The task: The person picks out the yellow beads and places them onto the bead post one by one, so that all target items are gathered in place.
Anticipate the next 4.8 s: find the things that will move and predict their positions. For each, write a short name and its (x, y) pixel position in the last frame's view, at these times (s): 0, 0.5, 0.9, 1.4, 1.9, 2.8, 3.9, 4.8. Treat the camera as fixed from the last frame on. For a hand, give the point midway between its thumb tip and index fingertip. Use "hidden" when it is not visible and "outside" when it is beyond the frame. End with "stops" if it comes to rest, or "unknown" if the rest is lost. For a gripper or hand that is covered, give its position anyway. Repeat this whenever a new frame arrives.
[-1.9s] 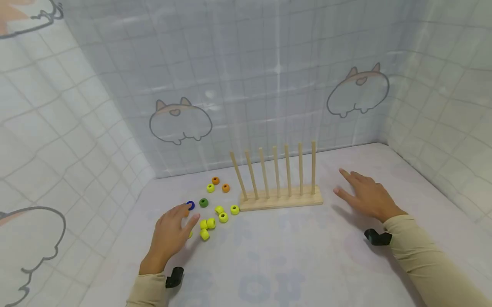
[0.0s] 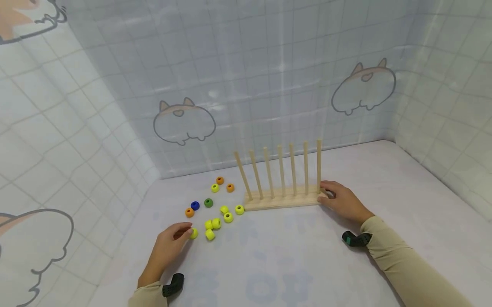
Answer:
yellow bead: (193, 233) (192, 232) (192, 232) (193, 232) (193, 230) (191, 227) (193, 216) (213, 196)
left hand: (184, 228) (186, 232) (186, 234) (186, 234) (186, 232) (183, 226) (186, 216) (205, 195)

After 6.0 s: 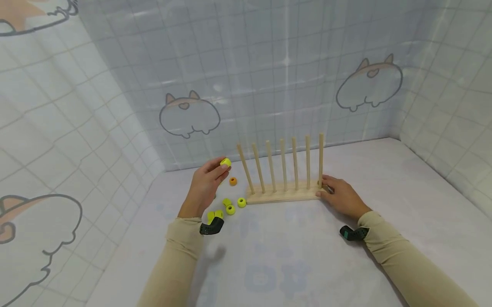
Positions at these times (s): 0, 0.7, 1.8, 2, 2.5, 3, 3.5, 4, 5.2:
yellow bead: (225, 163) (229, 151) (233, 143) (234, 142) (236, 142) stops
left hand: (218, 162) (221, 149) (226, 141) (227, 140) (229, 140) (229, 141) stops

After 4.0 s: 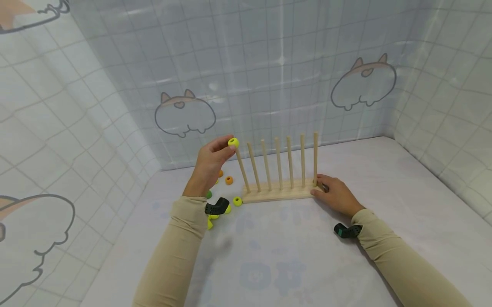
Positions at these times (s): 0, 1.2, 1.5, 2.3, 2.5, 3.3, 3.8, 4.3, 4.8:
yellow bead: (234, 142) (234, 143) (234, 144) (235, 146) (235, 146) (236, 148) (248, 190) stops
left hand: (227, 141) (227, 142) (228, 143) (229, 145) (228, 144) (228, 146) (225, 148) (219, 173) (213, 190)

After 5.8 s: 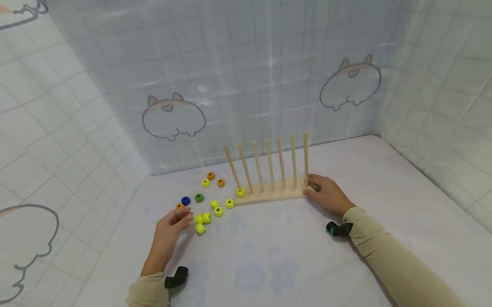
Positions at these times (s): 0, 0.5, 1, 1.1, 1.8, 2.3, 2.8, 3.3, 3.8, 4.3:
yellow bead: (201, 229) (201, 229) (201, 229) (201, 229) (199, 227) (199, 226) (196, 222) (194, 219) stops
left hand: (182, 213) (183, 217) (189, 223) (190, 223) (194, 228) (194, 228) (189, 221) (186, 218) (183, 216) (183, 216)

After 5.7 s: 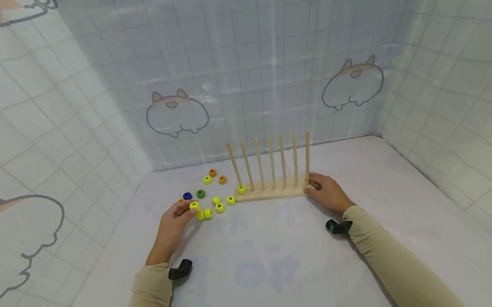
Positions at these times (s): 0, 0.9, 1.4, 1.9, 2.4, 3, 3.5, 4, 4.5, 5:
yellow bead: (194, 206) (209, 192) (213, 182) (220, 174) (214, 160) (216, 149) (219, 143) (220, 139) (224, 138) (225, 138)
left hand: (187, 206) (201, 190) (206, 181) (212, 172) (207, 158) (208, 148) (212, 141) (212, 136) (216, 135) (218, 136)

